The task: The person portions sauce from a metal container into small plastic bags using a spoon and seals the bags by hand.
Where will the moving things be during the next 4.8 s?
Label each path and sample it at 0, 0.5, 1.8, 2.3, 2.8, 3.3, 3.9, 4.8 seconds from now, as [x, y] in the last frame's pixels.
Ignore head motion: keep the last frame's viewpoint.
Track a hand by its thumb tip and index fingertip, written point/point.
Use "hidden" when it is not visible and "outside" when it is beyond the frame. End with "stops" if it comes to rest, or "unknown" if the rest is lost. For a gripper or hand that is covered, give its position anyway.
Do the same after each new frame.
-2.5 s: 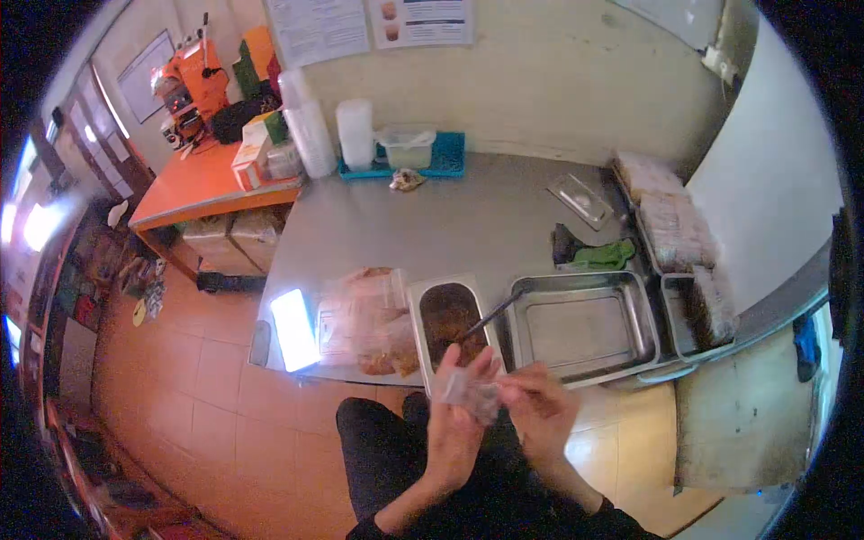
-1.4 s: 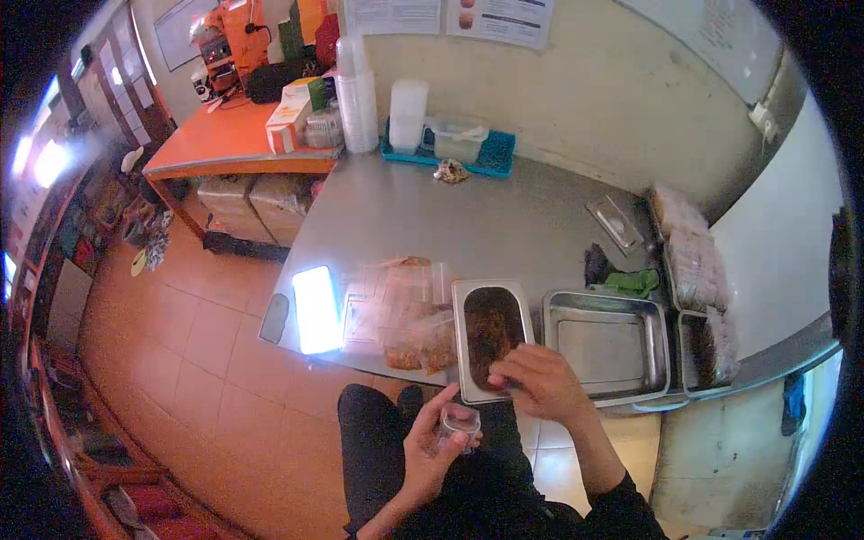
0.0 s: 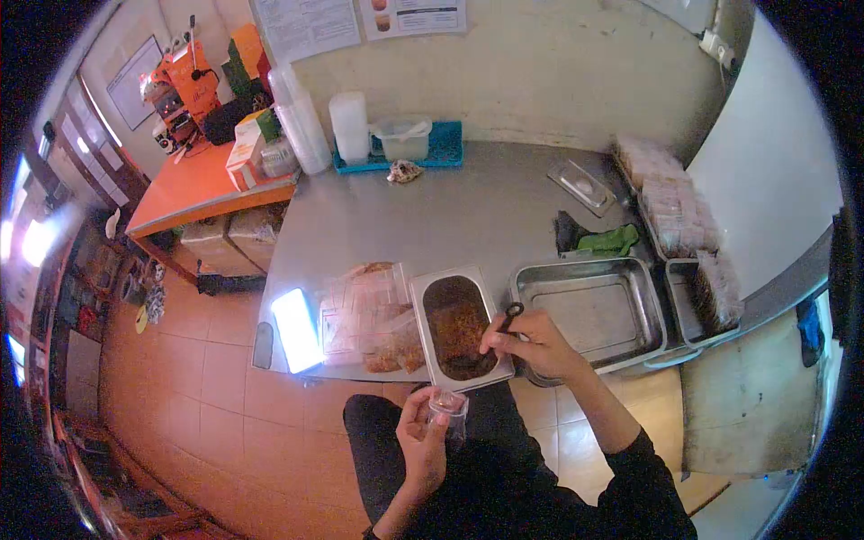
small clear zip bag: [448, 414] [449, 413] [435, 405] [396, 366] [424, 316] [455, 330] [437, 336] [433, 325]
black long-handled spoon: [494, 336] [485, 343] [517, 319] [520, 311] [511, 271] [462, 245] [374, 305] [405, 373]
left hand: [446, 413]/[437, 392] [445, 410]/[438, 389] [427, 402]/[427, 381] [396, 366]/[380, 343] [415, 314]/[417, 293] [444, 326]/[440, 309] [445, 335]/[429, 309] [420, 325]/[421, 302]
right hand: [493, 343]/[489, 351] [483, 350]/[480, 348] [546, 295]/[534, 307] [557, 292]/[543, 300] [560, 242]/[548, 251] [449, 241]/[466, 257] [379, 323]/[401, 302] [423, 385]/[420, 368]

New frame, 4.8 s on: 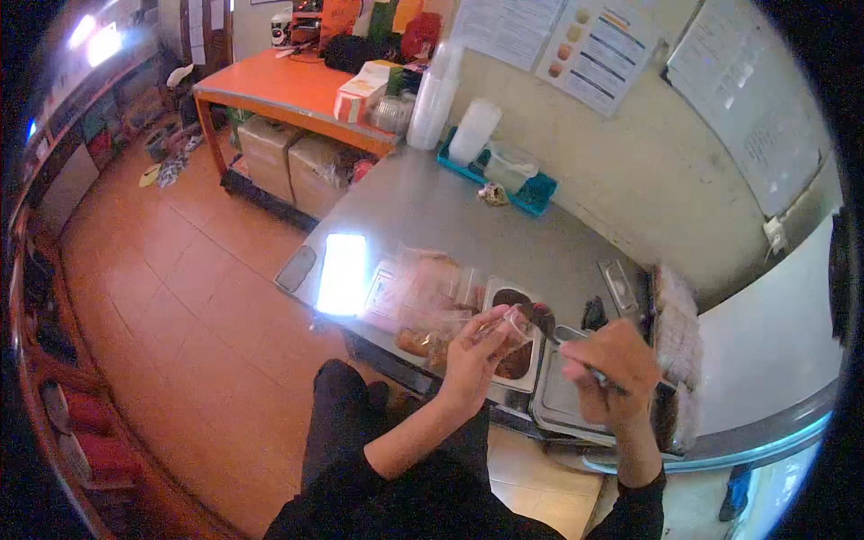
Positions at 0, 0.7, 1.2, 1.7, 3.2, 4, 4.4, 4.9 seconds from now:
small clear zip bag: [510, 332] [507, 334] [506, 338] [508, 333] [419, 374] [393, 377] [412, 372] [428, 396]
black long-handled spoon: [567, 350] [546, 389] [540, 387] [548, 380] [527, 292] stops
left hand: [504, 326]/[506, 309] [500, 325]/[505, 306] [507, 330]/[510, 311] [506, 326]/[505, 309] [413, 380]/[417, 371] [373, 351]/[371, 355] [415, 377]/[412, 358] [433, 401]/[429, 400]
right hand: [555, 367]/[570, 351] [523, 422]/[535, 401] [525, 419]/[531, 399] [527, 419]/[536, 401] [437, 380]/[436, 372] [409, 379]/[409, 369] [436, 366]/[436, 363] [437, 371]/[443, 375]

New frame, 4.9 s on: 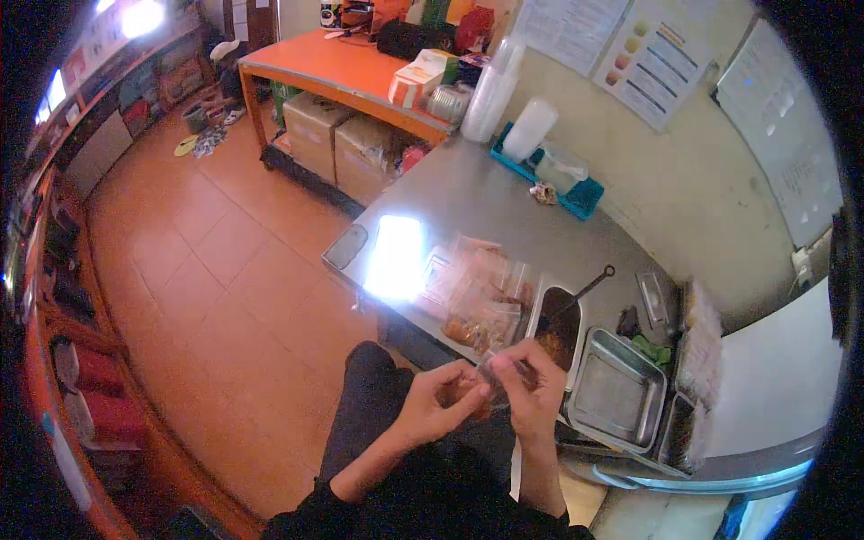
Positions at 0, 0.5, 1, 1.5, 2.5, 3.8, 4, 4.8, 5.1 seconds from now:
small clear zip bag: [483, 385] [483, 370] [488, 376] [465, 374] [489, 254] hidden hidden hidden hidden
left hand: [487, 390]/[482, 389] [482, 363]/[479, 358] [485, 362]/[483, 365] [453, 351]/[454, 348] [389, 355]/[395, 348] [430, 355]/[437, 313] stops
right hand: [497, 359]/[501, 364] [498, 365]/[502, 368] [497, 374]/[506, 373] [485, 388]/[494, 389] [509, 249]/[512, 248] [452, 250]/[452, 243] [453, 249]/[452, 241] [455, 240]/[449, 234] [457, 239]/[454, 233]

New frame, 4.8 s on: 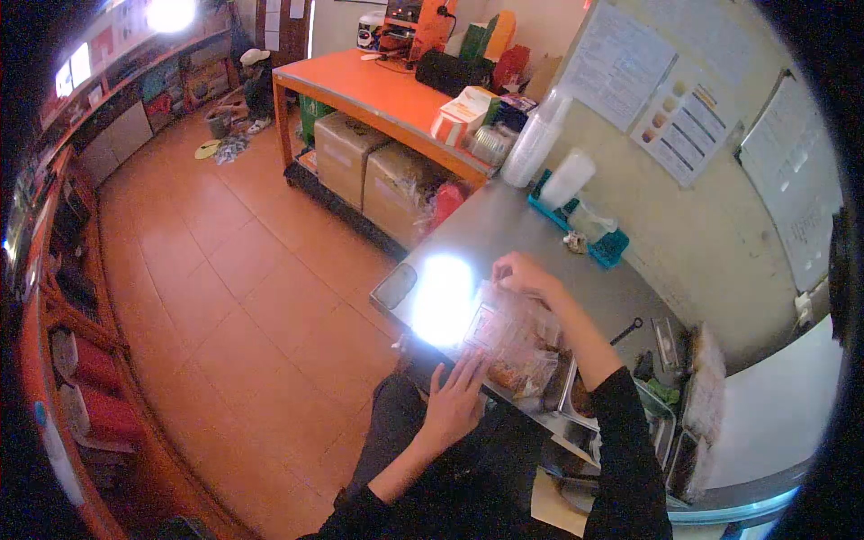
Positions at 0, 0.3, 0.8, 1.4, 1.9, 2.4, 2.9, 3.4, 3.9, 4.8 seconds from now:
small clear zip bag: hidden [493, 302] [498, 287] [505, 355] [561, 428] [619, 442] [616, 435] [618, 433] [610, 435] [636, 445]
left hand: [475, 399]/[488, 360] [475, 398]/[484, 360] [475, 399]/[484, 360] [489, 358]/[490, 341] [550, 426]/[543, 418] [587, 486]/[596, 467] [579, 485]/[584, 474] [595, 475]/[599, 466] [595, 476]/[596, 470] [642, 450]/[642, 438]
right hand: [500, 287]/[495, 281] [502, 286]/[499, 280] [500, 267]/[502, 263] [500, 400]/[496, 385] [582, 418]/[578, 398] [636, 434]/[636, 435] [632, 437]/[633, 433] [632, 441]/[635, 439] [629, 445]/[631, 444] [625, 463]/[632, 460]

